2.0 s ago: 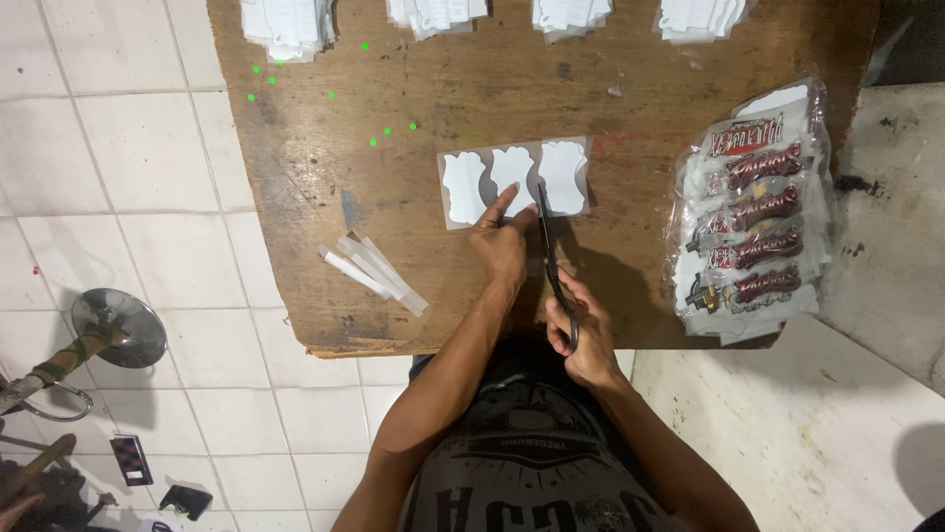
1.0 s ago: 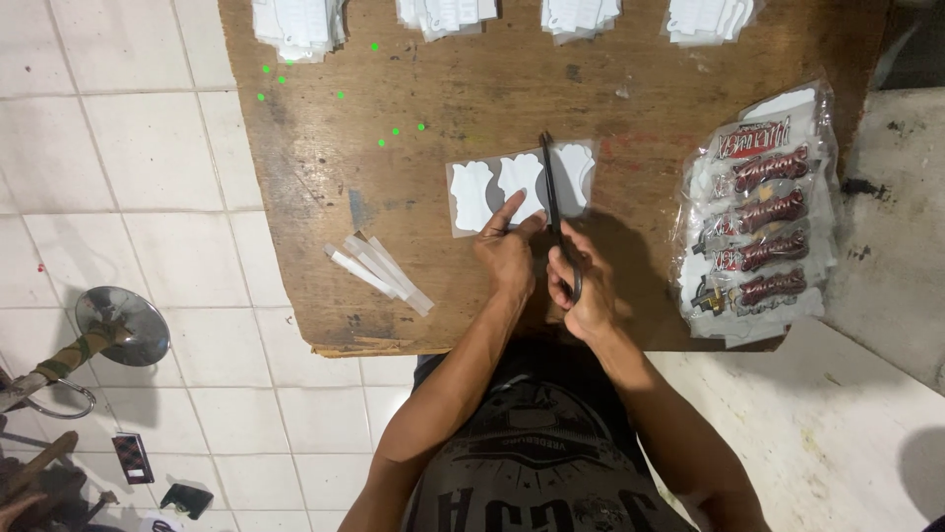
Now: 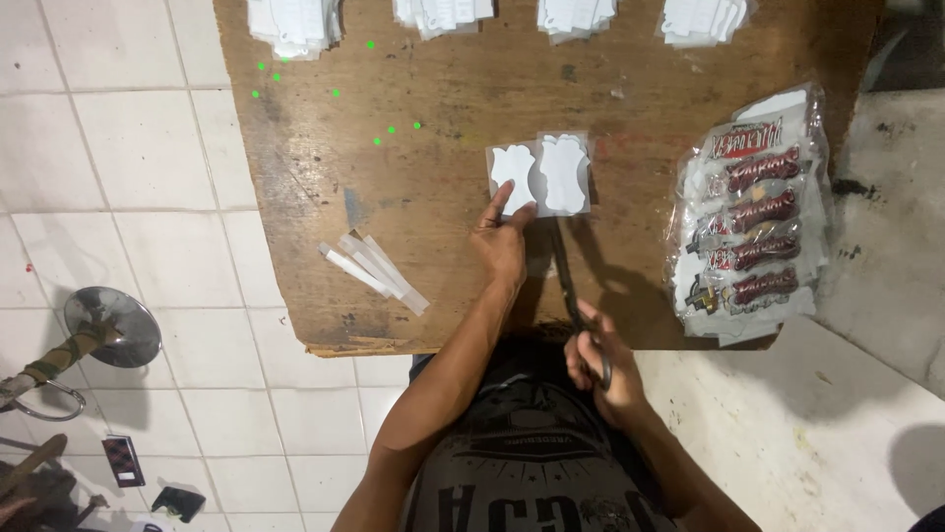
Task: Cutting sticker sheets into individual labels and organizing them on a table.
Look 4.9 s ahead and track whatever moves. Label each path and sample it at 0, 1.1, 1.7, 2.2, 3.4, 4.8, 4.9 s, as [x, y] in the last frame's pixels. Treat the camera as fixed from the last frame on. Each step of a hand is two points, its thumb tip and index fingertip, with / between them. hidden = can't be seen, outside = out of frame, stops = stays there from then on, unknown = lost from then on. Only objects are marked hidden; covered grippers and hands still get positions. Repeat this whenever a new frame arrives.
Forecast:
black scissors: [571, 303] [557, 272] [556, 257] [558, 213] [638, 202] stops
Falcons sticker sheet piece: [529, 179] [529, 178] [524, 182] [519, 186] [461, 215] [374, 172] [378, 159]
white-backed cut label: hidden hidden hidden [572, 171] [549, 206] outside outside
left hand: [534, 204]/[507, 180] [539, 206]/[511, 183] [543, 210]/[514, 188] [541, 218]/[512, 191] [482, 243]/[460, 217] [366, 187]/[362, 189] [369, 175]/[364, 178]
right hand: [587, 326]/[580, 296] [556, 300]/[561, 271] [551, 287]/[560, 259] [559, 243]/[566, 219] [536, 219]/[552, 176] [350, 4]/outside [362, 67]/[367, 52]

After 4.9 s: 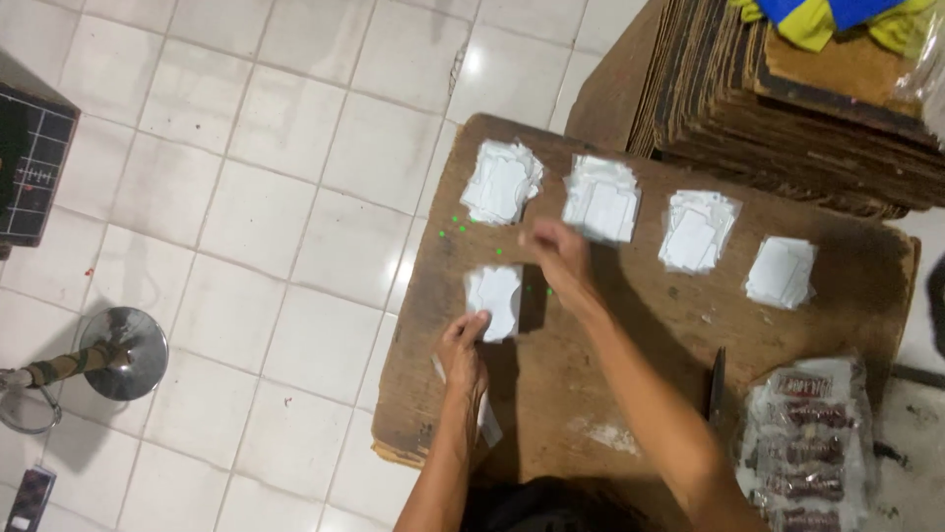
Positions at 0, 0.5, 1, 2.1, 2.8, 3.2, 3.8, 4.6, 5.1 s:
Patriots sticker sheet: [800, 448] [800, 448] [800, 448] [800, 448] [783, 444] [810, 496] [695, 440] [712, 344] [698, 355]
Falcons sticker sheet piece: [493, 301] [522, 282] [559, 288] [785, 268] [785, 268] [785, 268] [785, 268] [785, 268] [771, 269]
white-backed cut label: hidden [593, 215] [609, 202] stops
left hand: [488, 313]/[480, 313] [520, 294]/[514, 290] [569, 301]/[560, 290] [592, 355]/[584, 329] [576, 422]/[578, 401] [570, 457]/[567, 431] [711, 449]/[704, 453] [711, 375]/[708, 343] [702, 374]/[696, 349]
right hand: [522, 242]/[528, 234] [610, 226]/[612, 221] [626, 279]/[626, 271] [802, 322]/[831, 319] [768, 500]/[811, 515] outside [805, 429]/[834, 415] [800, 287]/[793, 279] [764, 299]/[767, 280]

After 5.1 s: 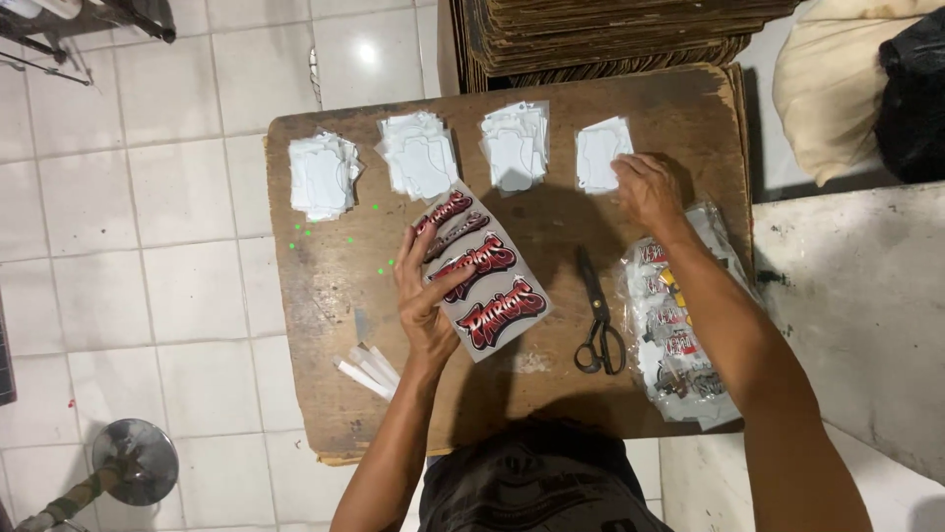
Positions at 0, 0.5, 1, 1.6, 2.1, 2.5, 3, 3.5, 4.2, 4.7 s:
Patriots sticker sheet: [481, 275] [482, 270] [482, 272] [466, 273] [463, 274] [468, 281] [469, 281] [467, 280] [441, 275] [444, 254]
Falcons sticker sheet piece: [602, 155] [601, 162] [594, 196] [557, 251] [546, 260] [556, 257] [567, 266] [578, 259] [608, 150] [583, 250]
left hand: [482, 292]/[477, 270] [487, 285]/[473, 267] [484, 276]/[472, 262] [479, 303]/[468, 271] [483, 316]/[472, 277] [486, 303]/[474, 276] [487, 304]/[477, 279] [484, 315]/[476, 279] [458, 290]/[438, 271] [462, 282]/[444, 260]
right hand: [619, 184]/[614, 165] [606, 190]/[602, 178] [629, 192]/[615, 183] [605, 240]/[589, 221] [598, 244]/[582, 227] [607, 238]/[580, 237] [631, 230]/[593, 238] [657, 226]/[601, 237] [630, 164]/[626, 155] [615, 255]/[615, 242]

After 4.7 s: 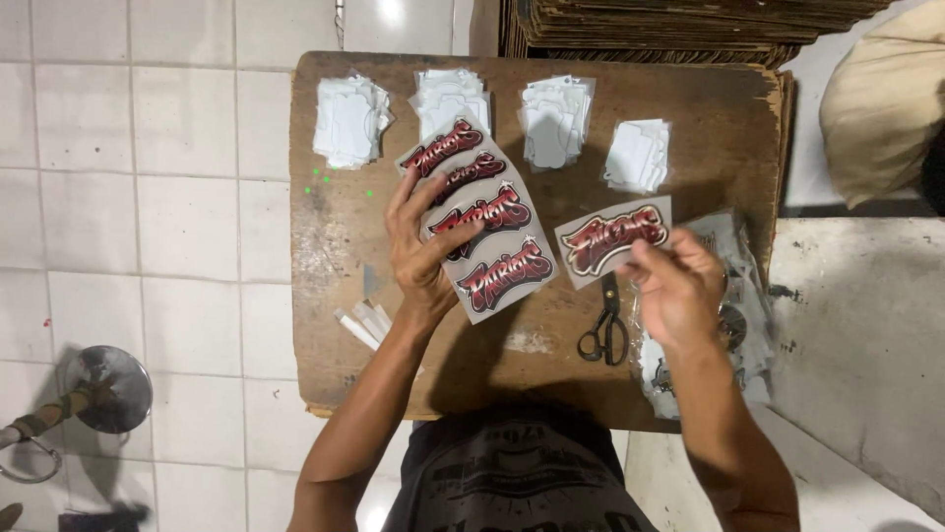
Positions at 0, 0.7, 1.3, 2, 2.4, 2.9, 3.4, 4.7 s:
black scissors: [608, 318] [608, 318] [608, 318] [608, 318] [608, 318] [608, 318] [598, 303] [516, 357]
Patriots sticker sheet: [480, 219] [475, 235] [454, 244] [438, 253] [429, 251] [476, 278] [479, 267] [477, 264]
Falcons sticker sheet piece: [614, 238] [596, 253] [636, 153] [661, 118] [661, 117] [661, 117] [661, 117] hidden
small stack of white labels: [638, 155] [638, 155] [638, 155] [666, 118] [647, 145] stops
left hand: [498, 250]/[482, 225] [493, 256]/[480, 235] [457, 256]/[445, 231] [428, 260]/[417, 238] [426, 255]/[422, 260] [490, 307]/[490, 309] [510, 288]/[497, 269] [508, 286]/[492, 269]
right hand: [645, 247]/[648, 234] [626, 267]/[622, 252] [656, 202]/[648, 168] [628, 162]/[644, 122] [532, 292]/[525, 261] [539, 289]/[543, 271] [583, 319]/[592, 306] [529, 376]/[526, 357]

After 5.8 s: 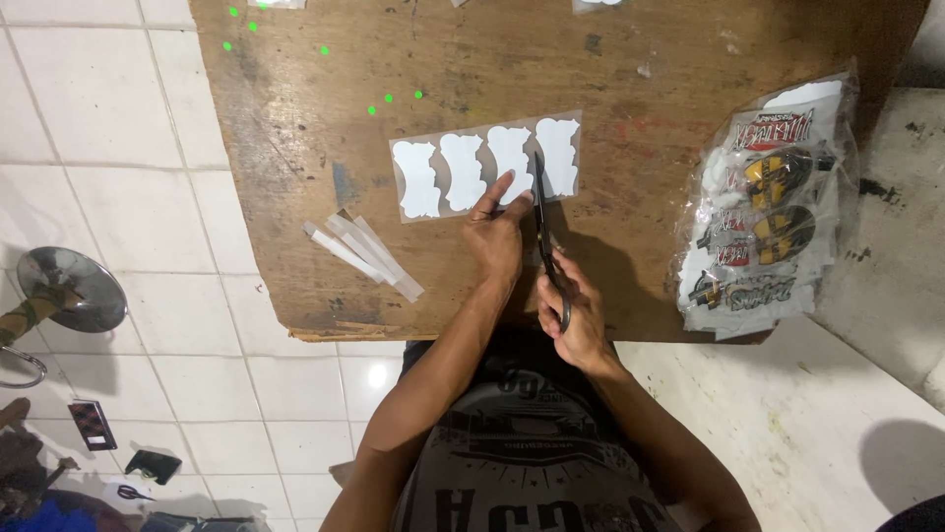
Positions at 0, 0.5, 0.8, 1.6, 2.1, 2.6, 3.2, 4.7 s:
black scissors: [546, 248] [545, 238] [545, 222] [609, 151] [561, 292] [553, 268] [553, 252] [629, 158]
Patriots sticker sheet: [487, 167] [486, 169] [484, 173] [511, 169] [511, 162] [517, 163] [516, 167] [532, 168]
right hand: [541, 276]/[546, 250] [542, 266]/[548, 240] [542, 252]/[546, 226] [574, 200]/[620, 156] [570, 318]/[561, 292] [553, 297]/[554, 271] [548, 286]/[554, 258] [598, 217]/[636, 176]

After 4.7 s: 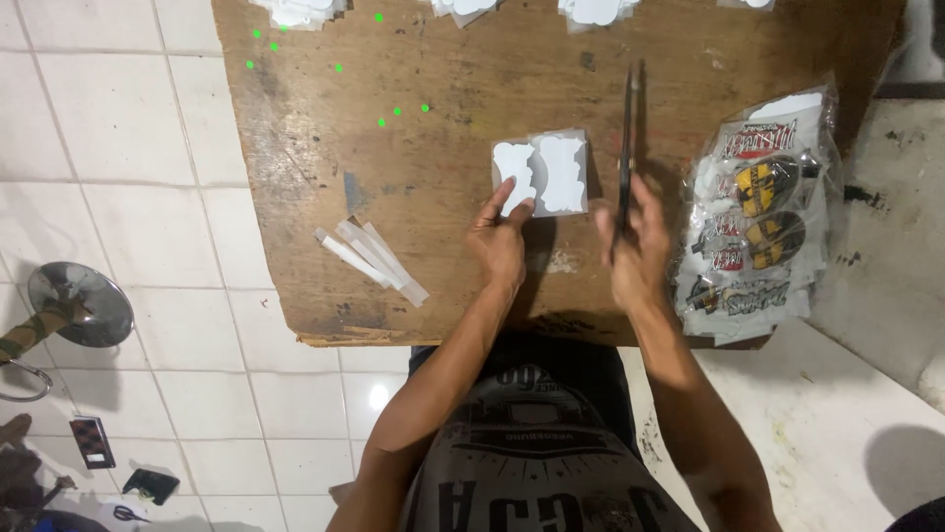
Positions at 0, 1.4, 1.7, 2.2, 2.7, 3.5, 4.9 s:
black scissors: [626, 166] [555, 270] [555, 256] [555, 242] [633, 191] [656, 200] [656, 200]
Patriots sticker sheet: [534, 177] [533, 177] [531, 179] [521, 182] [475, 199] [441, 257] [412, 151]
cut Patriots label: hidden hidden hidden [564, 169] [564, 169] [543, 199] [457, 137]
left hand: [533, 202]/[508, 181] [540, 203]/[513, 180] [541, 205]/[512, 182] [545, 209]/[516, 184] [490, 224]/[465, 197] [453, 275]/[433, 251] [411, 175]/[407, 173]
right hand: [598, 221]/[633, 184] [554, 301]/[560, 272] [554, 289]/[560, 262] [554, 269]/[560, 244] [608, 225]/[641, 197] [539, 198]/[544, 152] [477, 129]/[488, 107]

